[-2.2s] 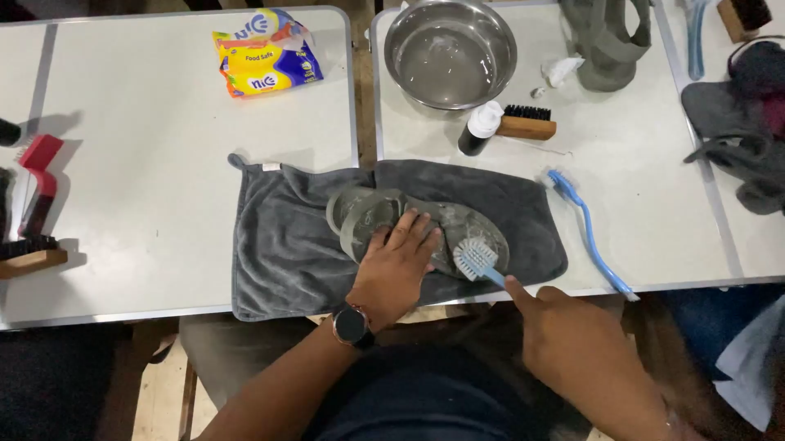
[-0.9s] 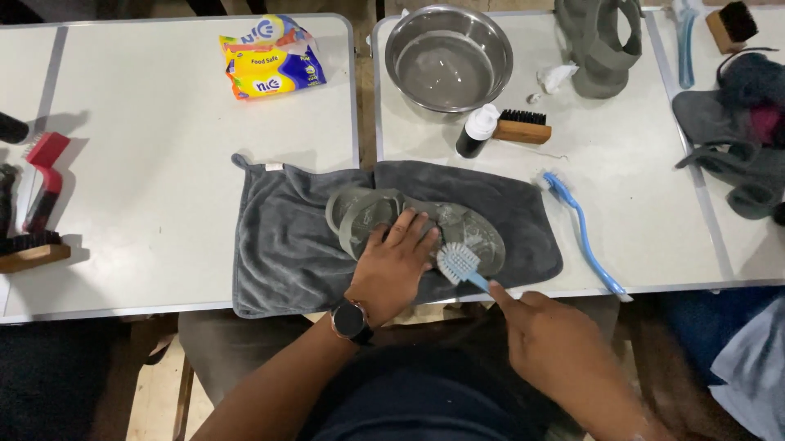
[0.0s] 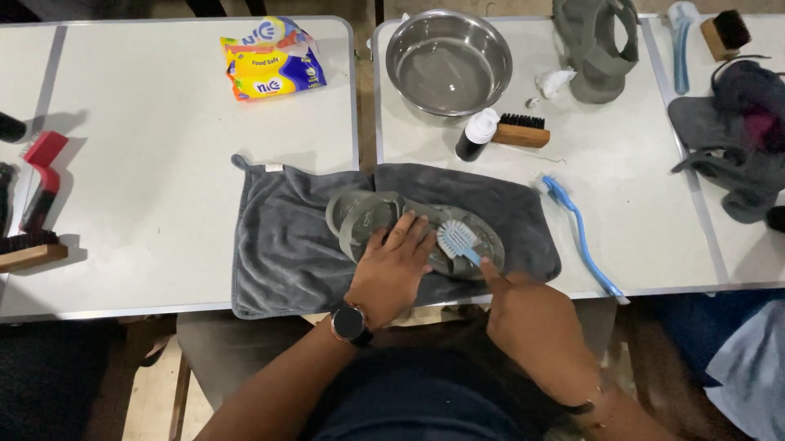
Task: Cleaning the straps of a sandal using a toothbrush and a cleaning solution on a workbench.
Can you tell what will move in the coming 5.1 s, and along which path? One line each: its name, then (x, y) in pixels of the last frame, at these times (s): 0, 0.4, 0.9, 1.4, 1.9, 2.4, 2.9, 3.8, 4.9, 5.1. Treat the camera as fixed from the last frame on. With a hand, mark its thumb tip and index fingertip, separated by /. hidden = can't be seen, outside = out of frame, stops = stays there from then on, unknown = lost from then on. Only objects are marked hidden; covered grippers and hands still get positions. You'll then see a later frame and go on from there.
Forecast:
grey-green strap sandal: (417, 233) (414, 232) (415, 236) (415, 230) (415, 234) (416, 226) (416, 222) (403, 209) (390, 197) (385, 208)
light blue brush with round white bristle head: (475, 257) (465, 227) (508, 223) (452, 217) (448, 253) (442, 256) (436, 224) (418, 264) (450, 256) (421, 233)
left hand: (428, 267)/(434, 234) (428, 265)/(436, 233) (423, 253)/(434, 230) (427, 216)/(392, 191) (431, 248)/(400, 195) (419, 241)/(389, 189) (410, 252)/(389, 195) (377, 250)/(386, 205) (385, 243)/(389, 188) (359, 206)/(392, 177)
right hand: (506, 305)/(484, 261) (494, 266)/(475, 231) (532, 257)/(519, 223) (478, 247)/(463, 220) (472, 266)/(457, 258) (464, 265)/(453, 266) (461, 258)/(448, 262) (440, 302)/(428, 267) (467, 289)/(464, 253) (446, 269)/(436, 237)

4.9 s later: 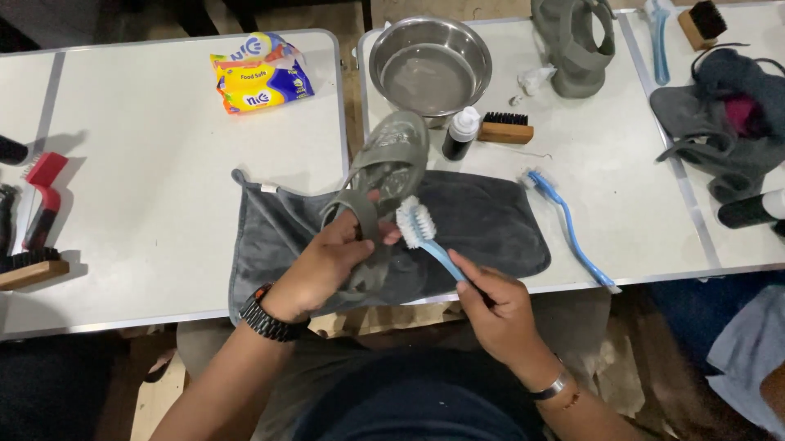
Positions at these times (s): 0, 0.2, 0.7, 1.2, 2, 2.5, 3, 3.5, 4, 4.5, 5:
grey-green strap sandal: (378, 198) (372, 209) (378, 193) (360, 172) (384, 189) (382, 206) (384, 206) (386, 203) (382, 200) (392, 197) (401, 191)
light blue brush with round white bristle head: (439, 254) (409, 232) (406, 227) (406, 254) (424, 226) (440, 235) (436, 236) (434, 237) (434, 228) (462, 216) (517, 224)
left hand: (374, 243)/(377, 190) (346, 207)/(379, 179) (332, 212)/(368, 160) (309, 198)/(340, 146) (340, 215)/(352, 160) (399, 220)/(385, 183) (400, 218)/(400, 220) (403, 231)/(403, 247) (398, 234)/(403, 244) (411, 225)/(404, 218) (378, 230)/(369, 207)
right hand: (457, 284)/(452, 250) (436, 266)/(424, 235) (428, 265)/(419, 231) (432, 290)/(419, 257) (447, 256)/(436, 226) (462, 268)/(453, 243) (461, 272)/(447, 242) (459, 273)/(442, 247) (464, 264)/(445, 237) (481, 244)/(468, 218) (529, 251)/(528, 224)

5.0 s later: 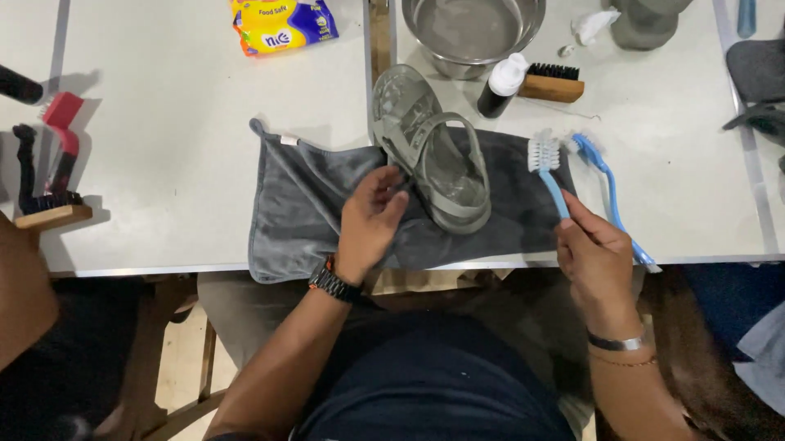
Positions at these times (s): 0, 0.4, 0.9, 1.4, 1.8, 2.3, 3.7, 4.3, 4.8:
grey-green strap sandal: (429, 149) (438, 143) (448, 147) (422, 165) (393, 176) (392, 169) stops
light blue brush with round white bristle head: (554, 191) (532, 200) (518, 207) (500, 191) (468, 192) (454, 194) (530, 199) (505, 214) (483, 214)
left hand: (403, 191)/(394, 166) (436, 188)/(413, 147) (448, 181)/(450, 169) (451, 194)/(450, 185) (419, 180)/(429, 193) (411, 175)/(425, 189) (395, 190)/(403, 197) (482, 201)/(458, 200) (479, 189)/(458, 203)
right hand: (565, 222)/(567, 192) (540, 235)/(543, 206) (533, 242)/(534, 211) (517, 224)/(516, 193) (496, 234)/(478, 200) (484, 238)/(463, 202) (538, 232)/(540, 206) (513, 246)/(517, 216) (488, 243)/(492, 218)

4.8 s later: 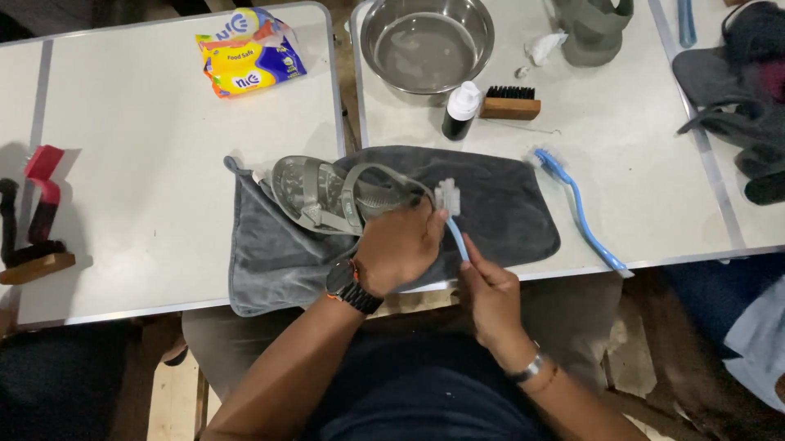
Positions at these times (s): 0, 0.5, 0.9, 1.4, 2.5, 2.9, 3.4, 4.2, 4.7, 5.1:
grey-green strap sandal: (356, 198) (359, 199) (354, 205) (352, 204) (356, 204) (361, 203) (366, 207) stops
light blue brush with round white bristle head: (456, 234) (459, 223) (499, 238) (407, 230) (415, 220) (417, 219) (406, 232) (439, 198) (419, 195) (417, 195)
left hand: (445, 212)/(429, 226) (457, 215)/(432, 226) (398, 227)/(412, 208) (345, 167)/(384, 152) (370, 181)/(381, 157) (379, 185)/(392, 159) (364, 178)/(398, 166) (424, 273)/(437, 177) (425, 260)/(427, 198) (435, 259)/(428, 197)
right hand: (463, 263)/(466, 237) (463, 248)/(465, 221) (516, 281)/(509, 242) (429, 238)/(422, 226) (431, 227)/(423, 219) (430, 230)/(419, 220) (437, 243)/(446, 272) (446, 181)/(450, 178) (405, 183)/(413, 186) (394, 179)/(412, 174)

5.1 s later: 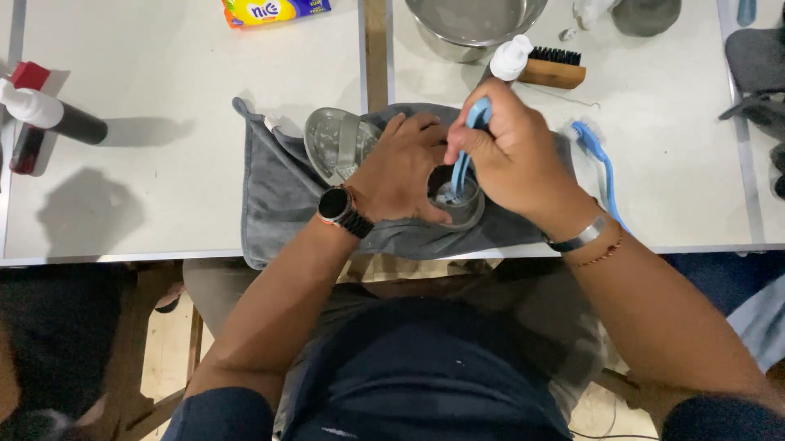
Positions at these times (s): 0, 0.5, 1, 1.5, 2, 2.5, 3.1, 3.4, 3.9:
grey-green strap sandal: (394, 168) (394, 166) (393, 168) (394, 171) (394, 168) (396, 168) (399, 169) (398, 167) (345, 166)
light blue brush with round white bristle head: (465, 153) (471, 150) (486, 158) (467, 184) (469, 203) (729, 54) (660, 38) (614, 25) (579, 33)
left hand: (458, 226)/(455, 159) (460, 223)/(459, 152) (456, 216)/(459, 151) (458, 221)/(458, 168) (456, 218)/(469, 145) (456, 229)/(471, 138) (415, 184)/(390, 136) (412, 187)/(393, 137) (333, 175)/(314, 141)
right hand: (440, 132)/(458, 129) (456, 122)/(471, 123) (453, 136)/(472, 133) (441, 185)/(452, 187) (447, 213)/(458, 223) (753, 69)/outside (660, 72)/(681, 72) (619, 52)/(634, 50) (572, 112)/(584, 99)

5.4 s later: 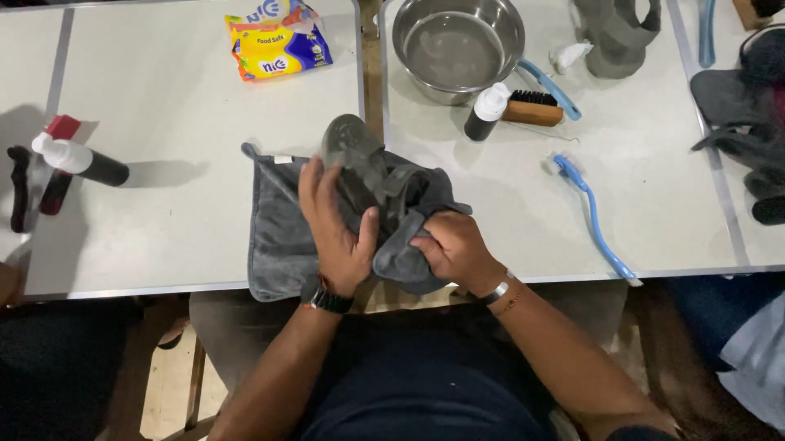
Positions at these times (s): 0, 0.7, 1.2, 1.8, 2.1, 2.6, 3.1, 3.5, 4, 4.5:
grey-green strap sandal: (378, 184) (388, 208) (367, 195) (399, 225) (378, 198) (360, 169) (386, 156) (390, 168) (374, 175) (416, 202)
dark grey towel: (362, 227) (360, 230) (442, 221) (375, 225) (461, 196) (409, 244) (370, 244) (365, 244) (373, 238) (449, 207)
left hand: (373, 206)/(339, 165) (359, 201)/(388, 208) (326, 208)/(355, 209) (370, 227)/(400, 223) (336, 213)/(387, 206) (333, 195)/(384, 162) (380, 208)/(398, 184) (389, 207)/(420, 209) (357, 200)/(393, 175) (389, 221)/(416, 200)
right hand: (408, 240)/(425, 241) (412, 290)/(411, 281) (545, 212)/(526, 201) (413, 227)/(409, 200) (580, 180)/(556, 144) (463, 313)/(451, 294) (395, 299)/(395, 253) (364, 314)/(385, 246) (394, 298)/(398, 268) (543, 186)/(514, 153)

